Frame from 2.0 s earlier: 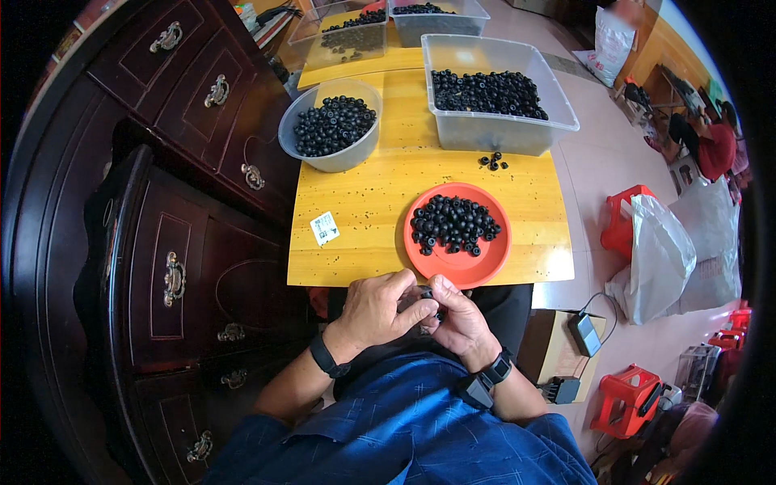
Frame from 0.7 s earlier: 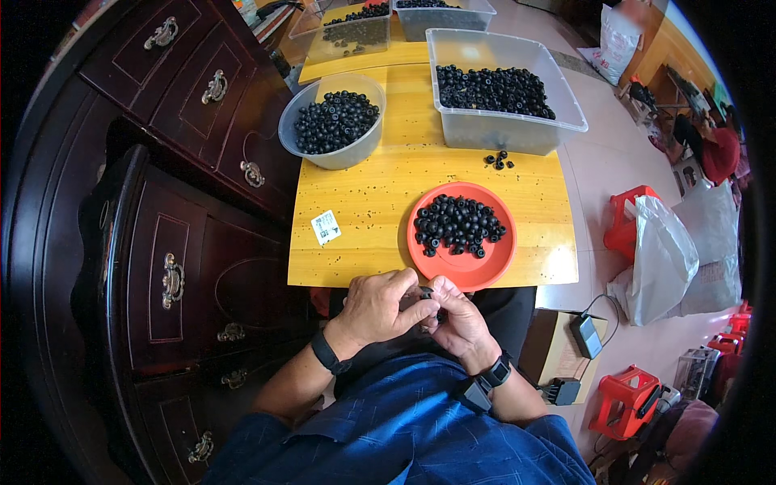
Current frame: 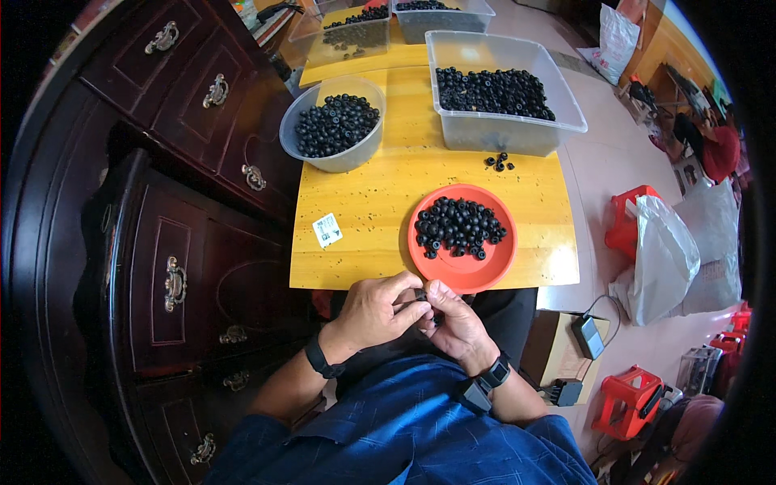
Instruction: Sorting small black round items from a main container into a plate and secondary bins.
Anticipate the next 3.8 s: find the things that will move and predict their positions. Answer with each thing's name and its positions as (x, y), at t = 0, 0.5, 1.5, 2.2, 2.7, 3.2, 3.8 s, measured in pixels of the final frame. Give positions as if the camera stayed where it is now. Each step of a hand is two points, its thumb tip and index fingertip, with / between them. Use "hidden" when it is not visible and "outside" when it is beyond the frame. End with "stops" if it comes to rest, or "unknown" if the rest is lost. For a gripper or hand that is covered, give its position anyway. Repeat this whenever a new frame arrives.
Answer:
small metal trimming blade: (412, 297) (347, 203) (419, 296) (419, 296) (425, 298) (418, 297) (418, 301)
small black bead: (438, 319) (433, 317) (427, 292) (432, 297) (432, 296) (429, 299) (425, 298)
left hand: (429, 303)/(417, 294) (364, 216)/(337, 178) (428, 303)/(431, 286) (441, 313)/(416, 295) (443, 309)/(417, 300) (446, 312)/(417, 294) (431, 307)/(420, 297)

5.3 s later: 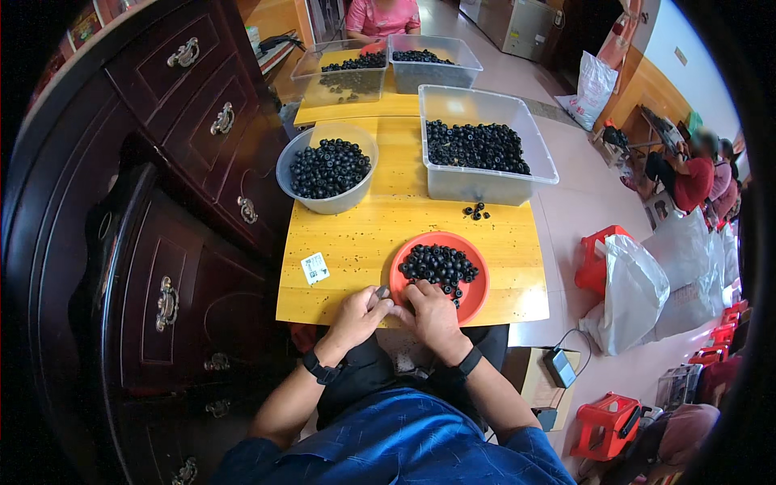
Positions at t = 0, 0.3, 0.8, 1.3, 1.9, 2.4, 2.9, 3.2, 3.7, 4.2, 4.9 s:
small metal trimming blade: (380, 295) (380, 298) (382, 305) (401, 317) (428, 334) (424, 324) (410, 320) (412, 321) (410, 323) (404, 321) (401, 309)
handful of black beads: hidden hidden hidden (441, 301) (429, 318) (428, 320) hidden hidden hidden (425, 336) (431, 334)
left hand: (388, 302)/(384, 296) (388, 307)/(385, 302) (387, 314)/(384, 309) (405, 324)/(403, 312) (425, 336)/(429, 320) (425, 331)/(423, 320) (416, 324)/(409, 318) (417, 327)/(409, 320) (413, 328)/(422, 309) (412, 322)/(412, 311) (401, 313)/(400, 310)
right hand: (395, 308)/(409, 298) (405, 301)/(413, 296) (414, 290)/(415, 287) (451, 275)/(439, 273) (441, 293)/(425, 298) (436, 295)/(424, 302) (426, 310)/(419, 314) (425, 314)/(422, 317) (421, 314)/(413, 311) (422, 314)/(414, 309) (432, 306)/(426, 306)

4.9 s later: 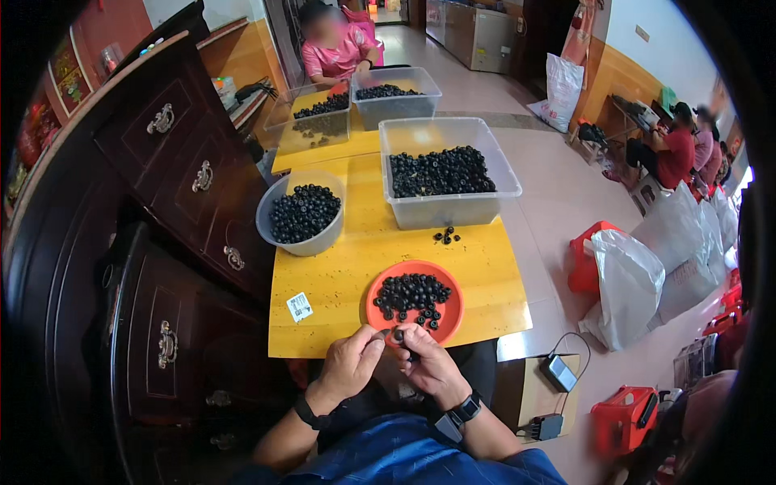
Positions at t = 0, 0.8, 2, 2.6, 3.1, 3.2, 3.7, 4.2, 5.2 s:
small metal trimming blade: (380, 336) (381, 345) (377, 333) (392, 352) (394, 358) (393, 358) (388, 350) (370, 337) (390, 344)
handful of black beads: (413, 356) (407, 362) (398, 361) (401, 353) (406, 359) (406, 358) (402, 366) (403, 364) (413, 361)
small black bead: (398, 336) (390, 344) (381, 332) hidden hidden hidden hidden hidden hidden
left hand: (379, 339)/(379, 337) (401, 354)/(382, 349) (384, 338)/(376, 325) (397, 359)/(392, 340) (400, 365)/(391, 352) (399, 364)/(392, 353) (392, 353)/(393, 339) (391, 352)/(392, 347) (400, 355)/(388, 341)
right hand: (411, 330)/(405, 330) (402, 337)/(394, 337) (397, 336)/(390, 339) (409, 328)/(386, 327) (408, 333)/(390, 329) (408, 333)/(390, 330) (400, 340)/(390, 341) (399, 339)/(398, 346) (413, 334)/(404, 340)

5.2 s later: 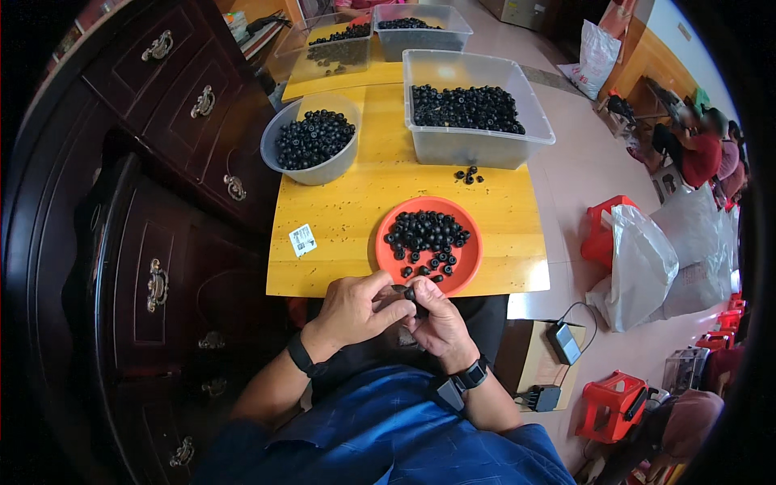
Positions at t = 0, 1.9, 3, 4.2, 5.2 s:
handful of black beads: (421, 312) (409, 307) (405, 318) hidden hidden
right hand: (424, 282)/(414, 287) (413, 283)/(387, 278) (412, 286)/(401, 286) (419, 287)/(405, 286) (419, 284)/(408, 287)

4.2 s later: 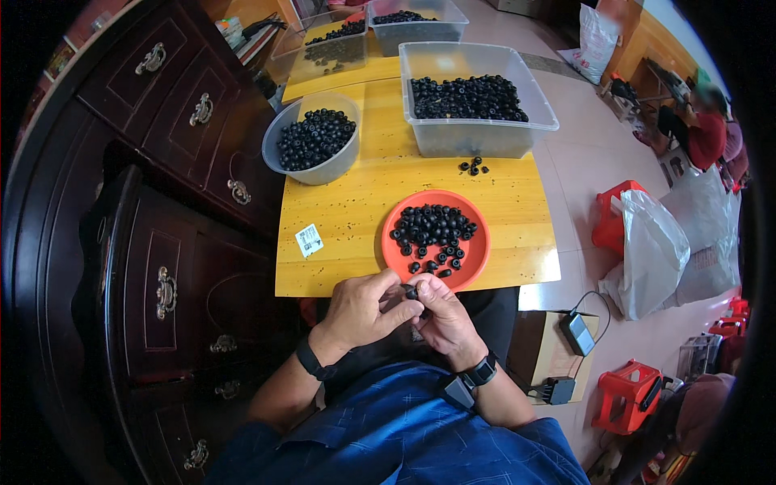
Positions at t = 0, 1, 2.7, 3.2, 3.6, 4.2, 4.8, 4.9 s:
left hand: (418, 305)/(400, 288) (409, 291)/(403, 287) (410, 297)/(410, 284) (411, 293)/(409, 284) (417, 300)/(400, 286) (425, 305)/(397, 295) (419, 301)/(405, 287) (418, 297)/(408, 282)

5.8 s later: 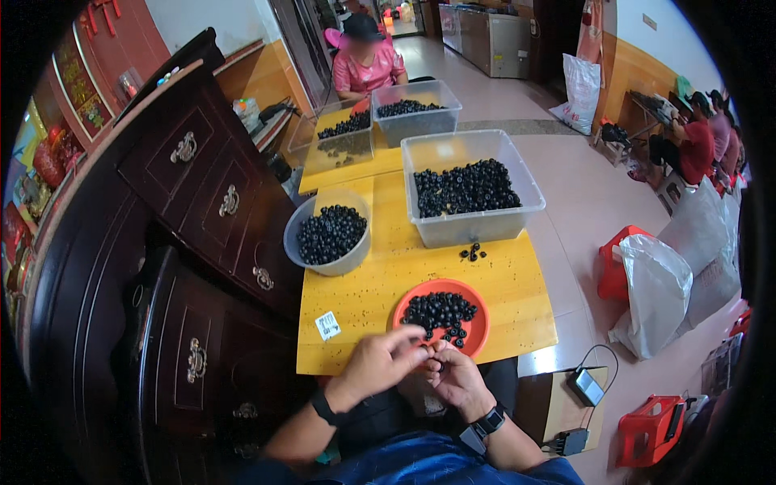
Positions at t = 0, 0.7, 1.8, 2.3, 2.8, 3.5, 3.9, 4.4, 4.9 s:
small metal trimming blade: hidden (439, 363) (407, 366) (409, 350) (428, 361) (436, 360) (439, 361) (418, 350) (350, 299)
left hand: (419, 352)/(417, 331) (445, 367)/(439, 354) (435, 376)/(436, 370) (419, 366)/(418, 353) (433, 372)/(419, 369) (454, 373)/(426, 366) (451, 371)/(426, 367) (420, 357)/(413, 348) (358, 310)/(350, 295)
right hand: (436, 351)/(435, 345) (448, 335)/(434, 334) (441, 367)/(428, 367) (452, 364)/(446, 358) (462, 355)/(450, 352) (455, 355)/(446, 355) (454, 351)/(447, 353) (436, 359)/(435, 354) (407, 364)/(407, 337)

